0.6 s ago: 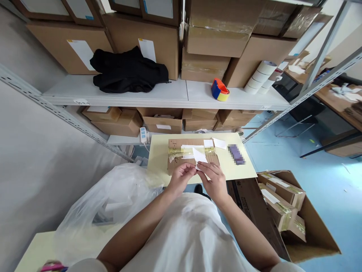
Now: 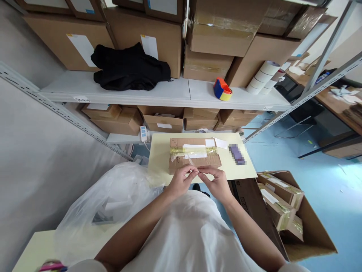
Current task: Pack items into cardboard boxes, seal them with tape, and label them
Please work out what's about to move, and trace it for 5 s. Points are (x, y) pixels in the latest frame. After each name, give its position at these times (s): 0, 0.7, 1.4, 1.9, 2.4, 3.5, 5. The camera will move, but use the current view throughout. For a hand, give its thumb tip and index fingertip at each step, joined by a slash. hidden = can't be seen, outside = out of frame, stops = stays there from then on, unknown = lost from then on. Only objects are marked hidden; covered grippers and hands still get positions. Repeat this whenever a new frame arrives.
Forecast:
white adhesive label: (192, 162) (200, 166) (214, 159) (225, 147) (222, 154) (201, 163) (195, 151)
label backing paper: hidden (189, 153) (190, 154) (176, 144) (172, 119) hidden hidden
left hand: (198, 171)/(198, 175) (187, 167)/(185, 171) (178, 152)/(176, 155) (168, 137)/(167, 140) (165, 117)/(165, 114) (190, 162)/(189, 165) (192, 168)/(193, 155)
right hand: (199, 174)/(196, 172) (213, 169)/(212, 170) (231, 163)/(231, 165) (242, 155)/(242, 156) (230, 160)/(229, 161) (212, 158)/(213, 162) (200, 166)/(199, 153)

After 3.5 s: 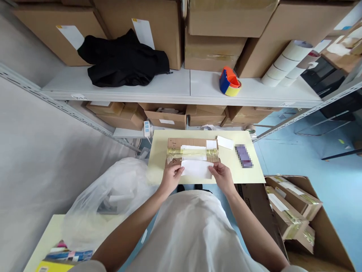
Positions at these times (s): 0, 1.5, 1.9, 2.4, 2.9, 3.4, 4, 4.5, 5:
taped cardboard box: (192, 153) (192, 153) (192, 153) (212, 159) (351, 237) (345, 221) stops
white adhesive label: (197, 169) (194, 153) (194, 154) (216, 158) (350, 233) (355, 219) stops
left hand: (185, 167)/(184, 169) (188, 172)/(191, 157) (170, 155)/(165, 150) (192, 153)/(190, 147) (358, 209)/(344, 200) (281, 193)/(273, 182) (217, 209)/(212, 205) (184, 214)/(179, 206) outside/(131, 270)
right hand: (209, 166)/(211, 169) (197, 170)/(198, 155) (221, 161)/(227, 153) (250, 176)/(247, 167) unknown

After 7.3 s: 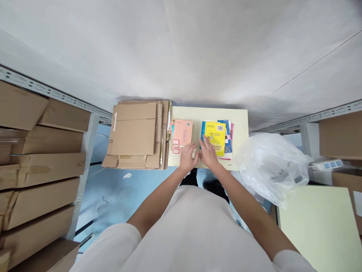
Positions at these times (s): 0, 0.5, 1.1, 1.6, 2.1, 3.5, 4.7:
small pink book: (183, 131) (184, 136) (307, 232) outside outside outside outside
left hand: (196, 152)/(195, 144) (184, 153)/(187, 148) (299, 236)/(287, 223) outside outside outside outside
right hand: (200, 153)/(199, 140) (192, 149)/(187, 148) (355, 259)/(343, 239) outside outside outside outside

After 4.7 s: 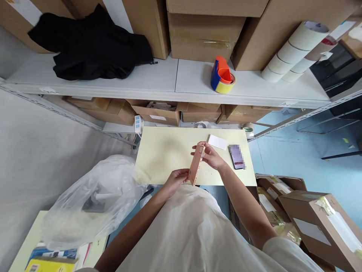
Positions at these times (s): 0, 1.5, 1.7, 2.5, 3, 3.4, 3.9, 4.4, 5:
small pink book: (196, 164) (187, 159) (179, 156) (151, 137) stops
orange and blue tape dispenser: (222, 76) (222, 76) (222, 76) (222, 76) (222, 76) (222, 76) (223, 76) (216, 153) (214, 159)
left hand: (190, 175)/(193, 173) (179, 167)/(178, 158) (171, 164)/(170, 156) (144, 145)/(147, 140) (153, 141)/(155, 138) (205, 100)/(204, 92) (226, 80)/(220, 72) (215, 162)/(212, 155) (215, 166)/(211, 161)
right hand: (201, 154)/(198, 146) (197, 163)/(196, 154) (187, 159)/(186, 152) (154, 144)/(153, 139) (178, 144)/(179, 139) (233, 88)/(237, 86) (232, 80)/(232, 79) (221, 163)/(224, 156) (218, 169)/(221, 163)

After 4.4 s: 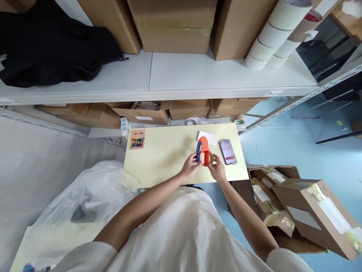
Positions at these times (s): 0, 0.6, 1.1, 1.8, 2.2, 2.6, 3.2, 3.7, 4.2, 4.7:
white foam wrap sheet: hidden hidden hidden hidden hidden hidden (88, 206) (141, 166) (162, 172) (162, 169)
left hand: (202, 161)/(199, 154) (204, 164)/(201, 159) (200, 167)/(196, 162) (155, 197)/(154, 190) (99, 216)/(98, 211) (93, 203)/(98, 198) (79, 219)/(84, 208) (110, 178)/(111, 178) (139, 170)/(138, 157) (156, 176)/(152, 163)
right hand: (209, 162)/(212, 154) (208, 166)/(212, 159) (209, 167)/(215, 159) (181, 174)/(176, 172) (128, 193)/(127, 192) (104, 206)/(101, 203) (94, 196)/(101, 193) (172, 157)/(175, 154) (189, 174)/(194, 170) (185, 177)/(183, 168)

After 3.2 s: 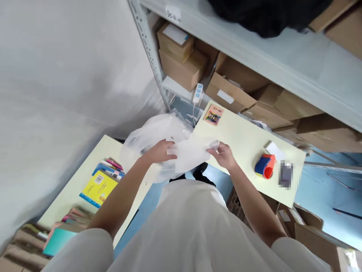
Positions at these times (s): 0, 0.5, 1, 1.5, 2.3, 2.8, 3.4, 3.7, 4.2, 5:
small pink book: (213, 114) (213, 114) (213, 114) (213, 114) (214, 114) (229, 133) (239, 160) (239, 160) (240, 160) (241, 153)
white foam wrap sheet: (189, 153) (248, 148) (228, 157) (225, 154) (218, 152) (218, 152) (218, 152) (219, 152) (219, 151) (221, 148)
left hand: (177, 158)/(176, 151) (218, 142)/(212, 141) (212, 144)/(216, 132) (220, 156)/(221, 143) unknown
right hand: (208, 150)/(208, 150) (287, 159)/(284, 156) (251, 173)/(254, 171) (243, 173)/(243, 164) (216, 125)/(217, 121) (236, 140)/(234, 138) (244, 168)/(243, 163) (241, 172)/(250, 167) (242, 168)/(243, 169) (242, 160)/(234, 157)

